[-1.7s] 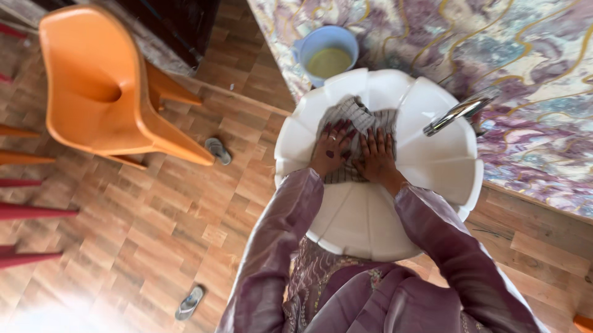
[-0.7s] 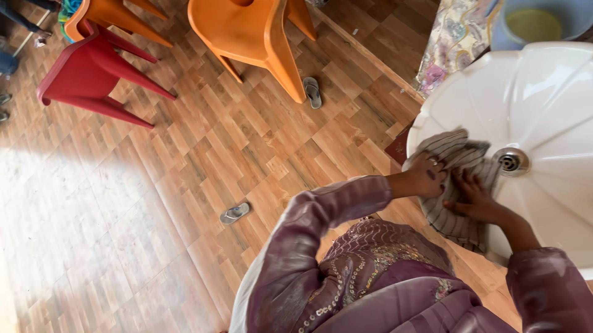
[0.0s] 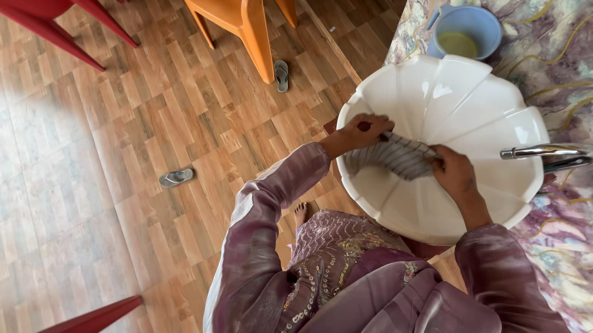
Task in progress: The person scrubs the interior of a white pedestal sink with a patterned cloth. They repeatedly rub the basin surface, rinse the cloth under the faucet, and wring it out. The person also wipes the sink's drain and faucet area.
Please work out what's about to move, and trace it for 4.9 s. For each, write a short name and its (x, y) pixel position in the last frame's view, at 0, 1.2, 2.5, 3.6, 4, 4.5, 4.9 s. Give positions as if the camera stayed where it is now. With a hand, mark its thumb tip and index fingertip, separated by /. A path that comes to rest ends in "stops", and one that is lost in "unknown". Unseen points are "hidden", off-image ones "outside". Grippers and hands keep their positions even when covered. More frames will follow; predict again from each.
grey checked cloth: (398, 157) (412, 167) (486, 113) (409, 141) (402, 178) (426, 199) (433, 182)
left hand: (384, 141)/(394, 127) (394, 154)/(400, 132) (399, 136)/(397, 121) (400, 144)/(404, 123) (411, 137)/(408, 126) (417, 166)/(420, 152) (405, 177)/(403, 165)
right hand: (434, 161)/(431, 149) (378, 178)/(374, 163) (463, 119)/(481, 104) (398, 153)/(397, 138) (403, 198)/(392, 181) (417, 204)/(402, 186) (415, 206)/(412, 185)

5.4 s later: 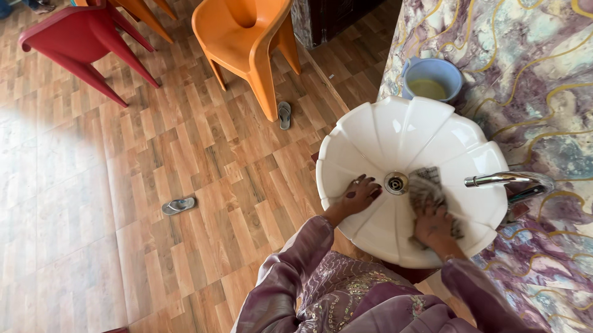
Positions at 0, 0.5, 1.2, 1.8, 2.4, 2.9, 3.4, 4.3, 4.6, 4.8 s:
grey checked cloth: (429, 199) (446, 174) (430, 155) (398, 218) (395, 193) (382, 177) (384, 167) (385, 113) (416, 104) (363, 141)
left hand: (379, 191)/(379, 185) (382, 190)/(382, 178) (379, 171)/(378, 158) (373, 175)/(371, 166) (379, 175)/(379, 170) (379, 178)/(377, 167) (378, 176)/(372, 161) (373, 147)/(362, 134) stops
right hand: (409, 229)/(417, 203) (440, 196)/(436, 179) (437, 177)/(426, 159) (432, 246)/(411, 234) (417, 211)/(403, 201) (381, 202)/(373, 186) (378, 183)/(374, 164) (378, 135)/(379, 110) (397, 125)/(406, 102) (362, 156)/(362, 135)

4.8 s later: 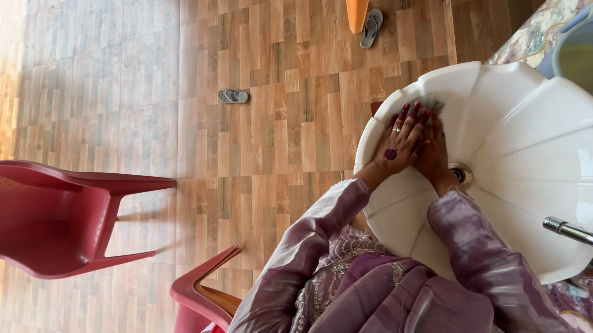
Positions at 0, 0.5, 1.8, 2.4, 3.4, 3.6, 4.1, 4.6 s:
grey checked cloth: (424, 116) (433, 137) (451, 205) (500, 214) (474, 204) (484, 192) (478, 188) (482, 192)
left hand: (427, 140)/(427, 113) (418, 163)/(420, 138) (471, 159)/(466, 163) (535, 213)/(533, 198) (454, 156)/(479, 173) (452, 166)/(467, 158) (470, 174)/(468, 159) (487, 191)/(505, 161)
right hand: (415, 134)/(425, 108) (414, 161)/(427, 131) (440, 185)/(453, 170) (461, 221)/(467, 189) (500, 211)/(510, 196) (501, 191)/(507, 158) (499, 188)/(514, 141) (510, 178)/(522, 170)

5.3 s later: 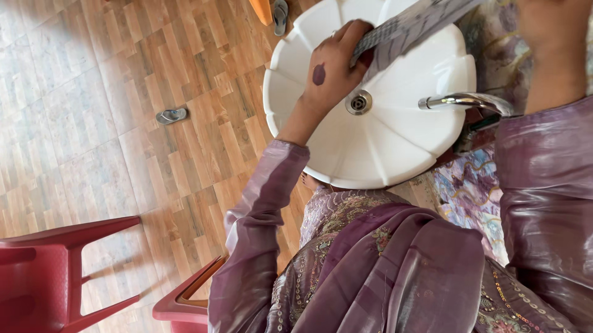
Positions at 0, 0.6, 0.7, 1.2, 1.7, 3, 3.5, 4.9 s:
grey checked cloth: (412, 26) (475, 120) (482, 121) (496, 117) (486, 124) (518, 105) (501, 134) (493, 147)
left hand: (366, 54)/(368, 34) (463, 127)/(467, 96) (465, 126)/(476, 108) (514, 137)/(514, 126) (449, 126)/(451, 102) (535, 133)/(550, 125) (496, 143)/(499, 121) (488, 141)/(497, 133)
right hand: outside (478, 139)/(504, 89) (481, 126)/(498, 105) (496, 133)/(510, 118) (471, 111)/(471, 107) (520, 124)/(535, 108) (503, 137)/(520, 127) (493, 145)/(508, 133)

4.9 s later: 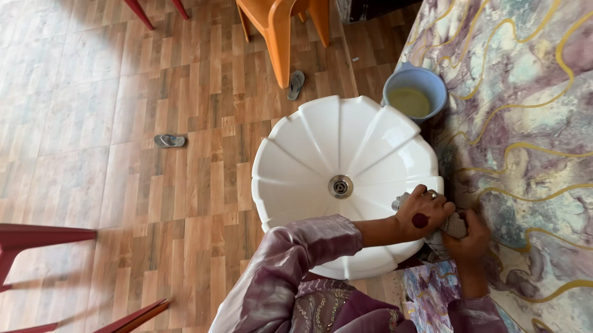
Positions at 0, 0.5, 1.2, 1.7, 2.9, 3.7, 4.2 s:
grey checked cloth: (443, 225) (443, 206) (446, 203) (444, 236) (454, 209) (458, 227) (359, 155)
left hand: (438, 218)/(446, 211) (455, 210)/(468, 203) (433, 208)/(439, 190) (465, 240)/(472, 236) (452, 203)/(461, 196) (478, 221)/(477, 219) (343, 112)/(357, 107)
right hand: (443, 223)/(457, 214) (470, 211)/(485, 205) (446, 207)/(461, 203) (453, 236)/(469, 238) (461, 205)/(472, 215) (465, 230)/(477, 226) (379, 143)/(391, 134)

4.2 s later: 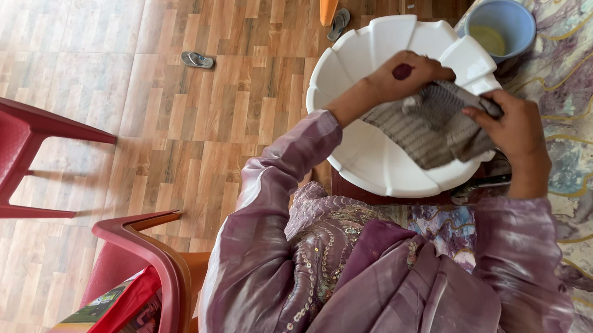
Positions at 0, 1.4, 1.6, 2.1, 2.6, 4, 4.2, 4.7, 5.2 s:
grey checked cloth: (435, 122) (413, 67) (414, 64) (399, 100) (343, 140) (395, 99) (395, 116) (333, 127) (392, 88)
left hand: (432, 69)/(452, 65) (402, 84)/(410, 67) (407, 76)/(415, 55) (391, 115)/(399, 96) (331, 151)/(340, 142) (388, 110)/(391, 94) (385, 131)/(390, 116) (325, 144)/(329, 128) (384, 107)/(391, 84)
right hand: (464, 112)/(480, 103) (408, 77)/(423, 59) (410, 74)/(423, 58) (394, 115)/(408, 94) (338, 154)/(348, 142) (394, 112)/(402, 92) (390, 131)/(400, 114) (329, 145)/(337, 128) (389, 105)/(400, 88)

